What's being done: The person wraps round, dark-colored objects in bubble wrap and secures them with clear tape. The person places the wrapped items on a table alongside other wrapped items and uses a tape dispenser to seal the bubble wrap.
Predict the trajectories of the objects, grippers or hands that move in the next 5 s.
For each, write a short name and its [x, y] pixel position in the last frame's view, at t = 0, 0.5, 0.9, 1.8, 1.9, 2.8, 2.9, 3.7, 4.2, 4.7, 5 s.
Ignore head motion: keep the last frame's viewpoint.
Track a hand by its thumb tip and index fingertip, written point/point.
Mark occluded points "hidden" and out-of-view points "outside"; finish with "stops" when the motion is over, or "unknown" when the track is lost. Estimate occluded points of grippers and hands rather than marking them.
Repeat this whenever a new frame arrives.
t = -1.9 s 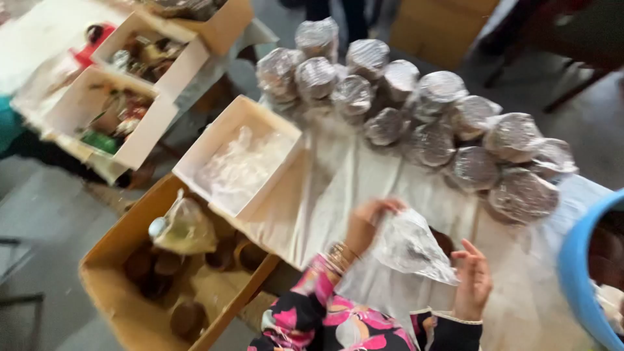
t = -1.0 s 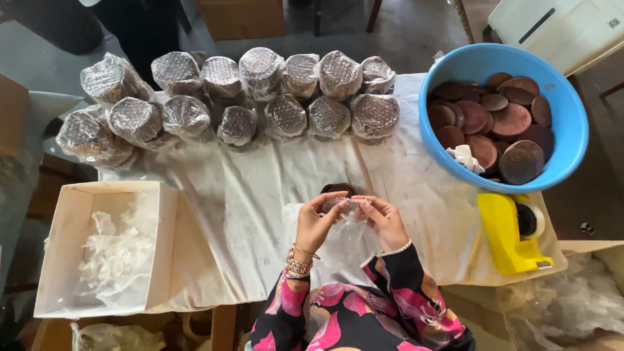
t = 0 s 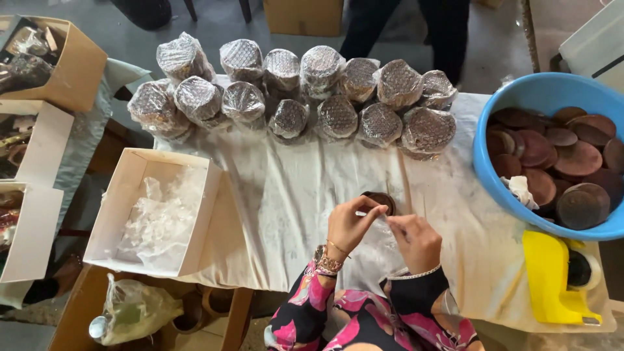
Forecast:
left hand: [384, 208]/[379, 208] [381, 217]/[377, 218] [384, 217]/[380, 218] [323, 188]/[322, 189] [326, 186]/[326, 185] [378, 210]/[381, 210] [378, 209]/[382, 210] [384, 212]/[390, 207] [376, 211]/[376, 205] [383, 213]/[383, 194] [378, 205]/[379, 201]
right hand: [390, 221]/[395, 217] [393, 244]/[388, 231] [395, 247]/[392, 234] [401, 217]/[405, 212] [386, 220]/[387, 213] [380, 216]/[388, 205] [382, 215]/[387, 209] [394, 214]/[398, 209] [383, 220]/[385, 207] [396, 210]/[397, 206] [388, 215]/[387, 205]

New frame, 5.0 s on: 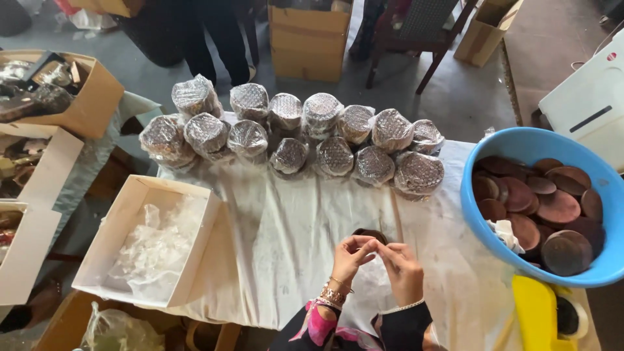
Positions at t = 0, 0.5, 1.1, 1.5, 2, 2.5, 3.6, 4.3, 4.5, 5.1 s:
clear bubble wrap sheet: [371, 283] [366, 282] [363, 274] [367, 278] [392, 279] [401, 276] [384, 260] [373, 239] [371, 244] [380, 279]
left hand: [372, 242]/[373, 238] [222, 234]/[226, 231] [152, 261]/[146, 253] [197, 192]/[194, 185] [399, 268]/[395, 250] [408, 262]/[403, 250] [391, 213]/[386, 211] [327, 196]/[329, 187] [323, 199]/[324, 192] [327, 211]/[325, 204]
right hand: [382, 252]/[381, 242] [389, 253]/[390, 241] [387, 247]/[387, 238] [389, 247]/[389, 239] [408, 241]/[409, 232] [439, 235]/[432, 224] [416, 235]/[413, 226] [419, 245]/[415, 239] [428, 242]/[422, 235] [424, 233]/[425, 230]

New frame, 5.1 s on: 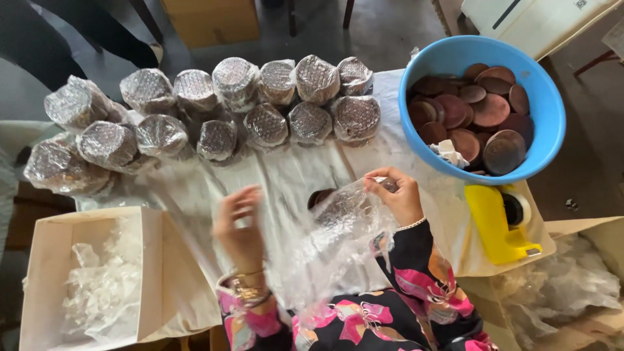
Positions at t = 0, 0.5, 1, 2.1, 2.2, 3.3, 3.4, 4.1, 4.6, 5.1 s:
clear bubble wrap sheet: [336, 239] [343, 218] [343, 227] [312, 196] [310, 196] [347, 231] [336, 237] [338, 230] [332, 236] [323, 264]
left hand: [256, 194]/[252, 187] [342, 199]/[338, 192] [352, 189]/[348, 186] [346, 187]/[346, 185] [345, 187]/[345, 185] [292, 181]/[295, 183] [312, 184]/[311, 187] [333, 192]/[334, 187] [321, 193]/[320, 186] [302, 219]/[305, 210]
right hand: [367, 182]/[368, 178] [368, 190]/[365, 185] [362, 194]/[361, 192] [354, 192]/[358, 185] [354, 192]/[358, 188] [351, 197]/[350, 189] [332, 204]/[335, 189] [340, 189]/[341, 188] [337, 195]/[335, 191] [328, 225]/[321, 212]

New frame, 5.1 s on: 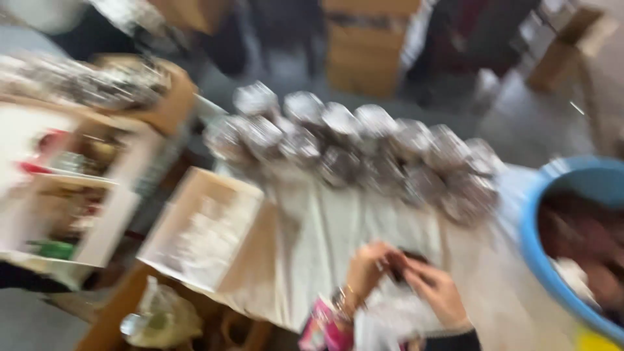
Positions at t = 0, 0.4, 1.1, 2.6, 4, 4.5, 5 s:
clear bubble wrap sheet: [392, 310] [406, 293] [401, 285] [401, 259] [395, 272] [403, 289] [407, 288]
left hand: [391, 258]/[398, 252] [234, 216]/[235, 215] [388, 268]/[387, 240] [359, 207]/[359, 207] [396, 244]/[390, 219] [412, 262]/[408, 239] [413, 262]/[413, 257]
right hand: [409, 277]/[405, 262] [426, 254]/[424, 242] [410, 254]/[410, 240] [465, 258]/[463, 251] [419, 273]/[425, 253] [437, 259]/[432, 256] [427, 266]/[426, 257]

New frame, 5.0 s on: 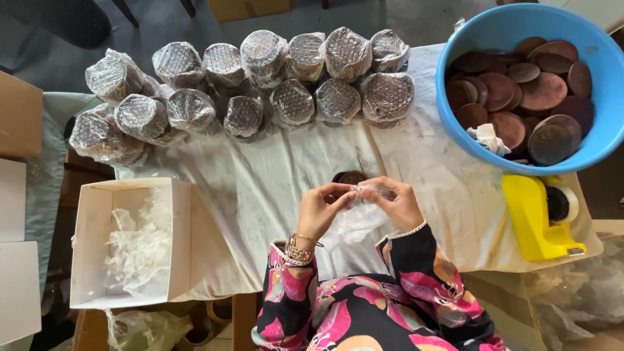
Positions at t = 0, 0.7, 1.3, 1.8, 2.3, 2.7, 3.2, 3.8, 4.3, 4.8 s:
clear bubble wrap sheet: [355, 220] [356, 209] [358, 217] [328, 208] [347, 218] [350, 230] [348, 243] [346, 235] [337, 235] [347, 231]
left hand: [352, 195]/[351, 188] [347, 189]/[333, 186] [353, 197]/[351, 192] [344, 198]/[339, 197] [345, 201]/[337, 202] [348, 209]/[341, 204] [352, 212]/[341, 207] [349, 204]/[336, 197] [332, 198]/[327, 196] [357, 201]/[342, 183]
right hand: [366, 193]/[364, 183] [375, 180]/[371, 181] [365, 201]/[361, 179] [359, 202]/[360, 189] [361, 196]/[354, 184] [356, 206]/[351, 197] [359, 213]/[356, 207] [355, 199]/[356, 194] [418, 167]/[418, 166] [369, 200]/[362, 194]

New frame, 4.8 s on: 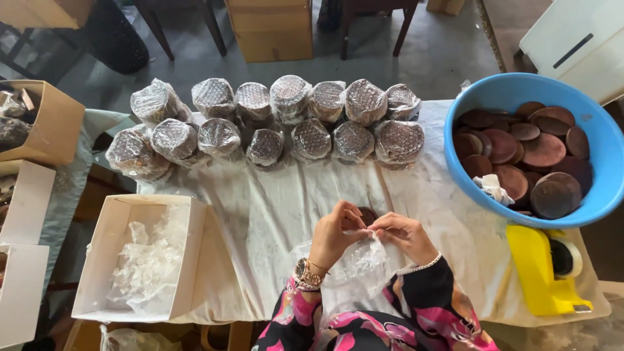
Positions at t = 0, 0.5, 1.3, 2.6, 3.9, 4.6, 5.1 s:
clear bubble wrap sheet: [357, 261] [359, 265] [357, 259] [331, 254] [323, 239] [335, 237] [335, 227]
left hand: [369, 232]/[356, 214] [369, 240]/[369, 229] [363, 226]/[363, 220] [362, 238]/[364, 229] [358, 241]/[367, 230] [352, 241]/[361, 228] [354, 242]/[362, 230]
right hand: [379, 234]/[373, 228] [380, 239]/[377, 235] [373, 228]/[377, 224] [373, 222]/[374, 226] [384, 223]/[379, 224] [390, 213]/[385, 216] [393, 209]/[388, 212]

